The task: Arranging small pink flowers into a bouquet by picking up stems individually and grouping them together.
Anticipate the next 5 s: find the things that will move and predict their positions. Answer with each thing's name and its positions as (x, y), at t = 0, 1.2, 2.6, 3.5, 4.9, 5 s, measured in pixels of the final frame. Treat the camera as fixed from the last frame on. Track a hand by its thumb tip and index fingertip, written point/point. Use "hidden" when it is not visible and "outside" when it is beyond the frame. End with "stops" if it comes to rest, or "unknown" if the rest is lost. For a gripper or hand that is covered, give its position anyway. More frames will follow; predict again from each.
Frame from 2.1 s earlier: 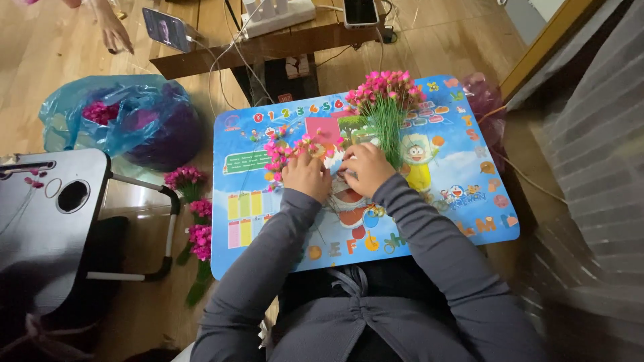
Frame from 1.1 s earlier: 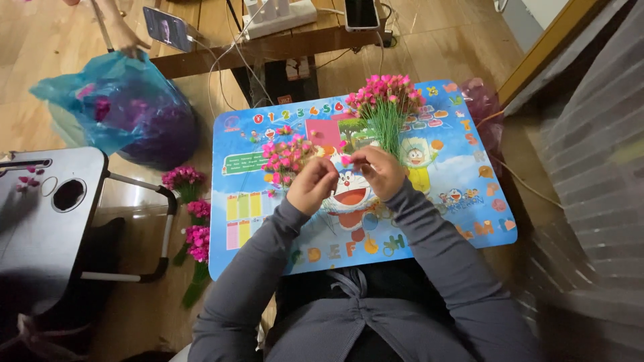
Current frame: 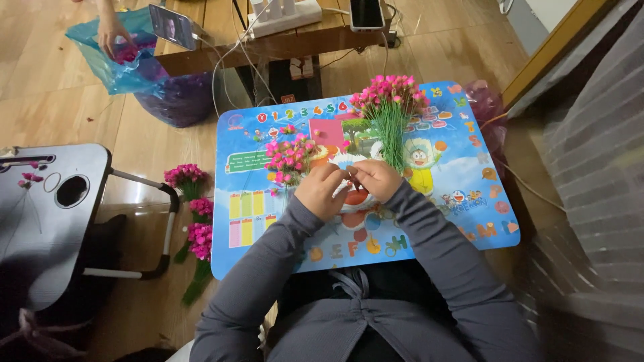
small pink flower on thin green stem: (351, 173) (348, 176) (358, 172) (359, 160) (377, 145) (378, 144)
left hand: (349, 185)/(349, 176) (350, 187)/(344, 189) (339, 182)/(343, 181) (341, 178)/(341, 177) (357, 185)/(344, 194) (356, 185)/(345, 194)
right hand: (355, 171)/(354, 180) (352, 175)/(348, 187) (353, 174)/(353, 170) (351, 170)/(355, 162) (370, 150)/(373, 153) (371, 147)/(372, 151)

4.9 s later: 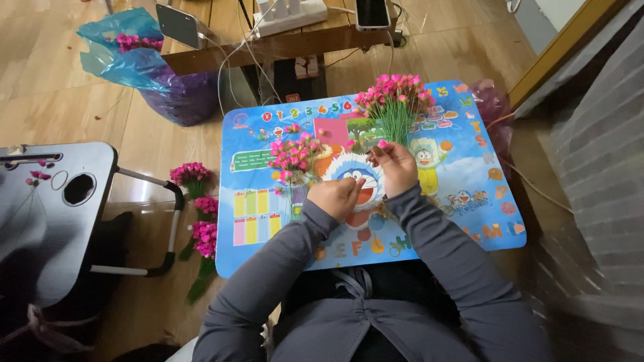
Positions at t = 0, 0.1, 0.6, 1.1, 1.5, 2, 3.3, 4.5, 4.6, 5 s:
small pink flower on thin green stem: (382, 145) (383, 144) (393, 137) (415, 126) (417, 125) hidden hidden hidden hidden hidden
left hand: (362, 185)/(348, 194) (361, 185)/(349, 195) (360, 187)/(349, 193) (358, 188)/(348, 193) (369, 201)/(357, 202) (359, 186)/(347, 189) (343, 181)/(335, 179) (335, 167)/(335, 164) (343, 172)/(341, 163) (352, 178)/(355, 173)
right hand: (375, 150)/(377, 153) (376, 147)/(376, 151) (383, 140)/(386, 143) (407, 129)/(407, 133) (410, 128)/(406, 132) (360, 163)/(363, 157) (371, 151)/(370, 139) (383, 146)/(377, 150) (371, 159)/(369, 160) (357, 164)/(356, 178)

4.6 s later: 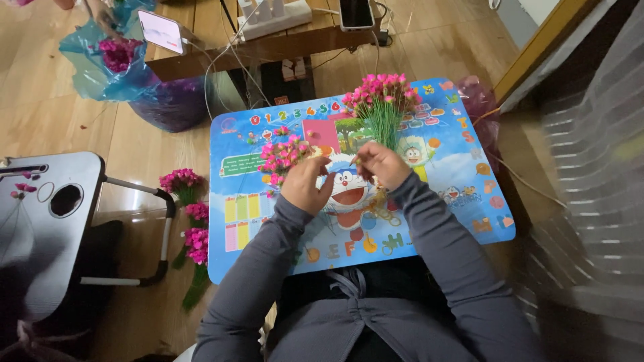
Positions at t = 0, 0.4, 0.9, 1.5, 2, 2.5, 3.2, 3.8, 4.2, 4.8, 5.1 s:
left hand: (333, 172)/(330, 163) (342, 178)/(345, 172) (350, 180)/(342, 175) (331, 178)/(340, 174) (334, 175)/(331, 163) (338, 181)/(337, 149) (330, 180)/(339, 176) (339, 176)/(343, 169) (341, 177)/(340, 174) (334, 176)/(332, 170) (345, 192)/(337, 182)
right hand: (360, 158)/(358, 159) (346, 163)/(346, 177) (347, 172)/(352, 188) (349, 166)/(354, 182) (338, 180)/(336, 168) (340, 178)/(345, 171) (354, 167)/(365, 170) (345, 179)/(353, 179) (342, 182)/(351, 185) (345, 177)/(353, 175) (346, 180)/(347, 177)

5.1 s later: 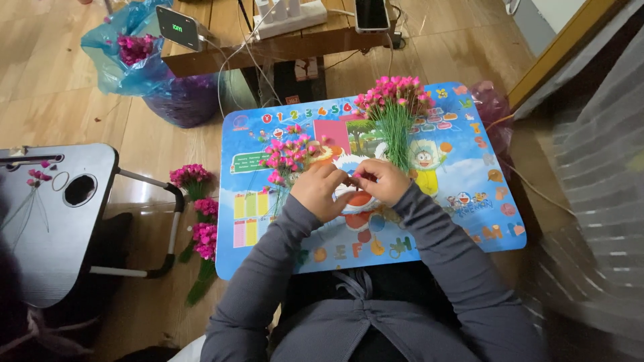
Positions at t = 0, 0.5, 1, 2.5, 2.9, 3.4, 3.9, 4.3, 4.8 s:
small pink flower on thin green stem: (356, 176) (354, 178) (355, 180) (345, 167) stops
left hand: (354, 193)/(346, 183) (347, 183)/(345, 186) (345, 181)/(343, 187) (327, 178)/(338, 173) (331, 178)/(340, 172) (338, 178)/(341, 177) (339, 179)/(343, 174) (335, 181)/(342, 177) (342, 177)/(342, 176)

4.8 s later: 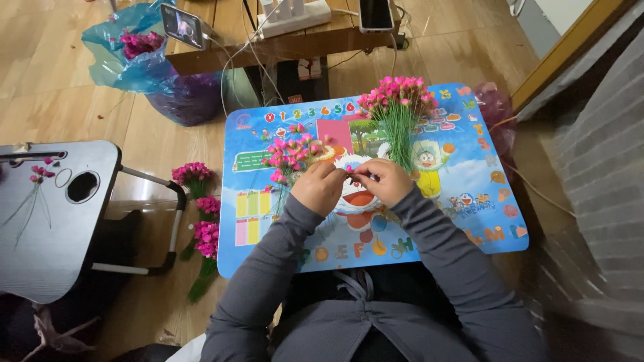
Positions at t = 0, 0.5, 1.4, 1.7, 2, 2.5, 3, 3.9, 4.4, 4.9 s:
small pink flower on thin green stem: (350, 169) (349, 167) (341, 161) (354, 167) (357, 171) (359, 175) (357, 176) (361, 177) (359, 179) (355, 179)
left hand: (344, 177)/(345, 175) (342, 177)/(344, 176) (338, 175)/(338, 170) (343, 176)/(348, 172) (355, 186)/(352, 176) (350, 184)/(352, 182) (349, 183)/(354, 180) (348, 187)/(352, 184) (348, 186)/(355, 183) (340, 179)/(342, 180)
right hand: (355, 178)/(353, 175) (357, 177)/(354, 173) (347, 187)/(342, 181) (355, 176)/(353, 175) (357, 176)/(358, 183) (362, 177)/(362, 186) (359, 174)/(368, 187) (362, 176)/(369, 188) (362, 179)/(368, 186) (357, 175)/(358, 171)

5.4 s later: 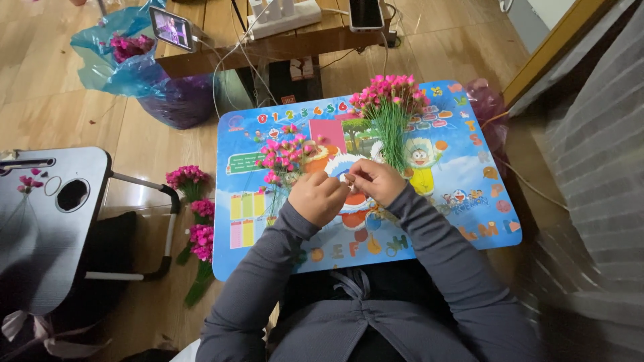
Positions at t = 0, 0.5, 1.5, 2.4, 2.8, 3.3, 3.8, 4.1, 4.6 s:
small pink flower on thin green stem: (349, 179) (354, 176) (354, 176) (360, 165) (368, 160) (363, 166) (353, 174) stops
left hand: (343, 190)/(342, 191) (343, 187)/(341, 190) (345, 189)/(345, 193) (339, 178)/(342, 177) (334, 182)/(335, 185) (347, 183)/(340, 167) (346, 180)/(347, 179) stops
right hand: (351, 176)/(349, 178) (356, 168)/(355, 176) (357, 176)/(358, 188) (364, 164)/(361, 175) (371, 152)/(368, 164) (366, 157)/(367, 162) (349, 172)/(353, 180) (356, 170)/(359, 180) (358, 176)/(366, 182)

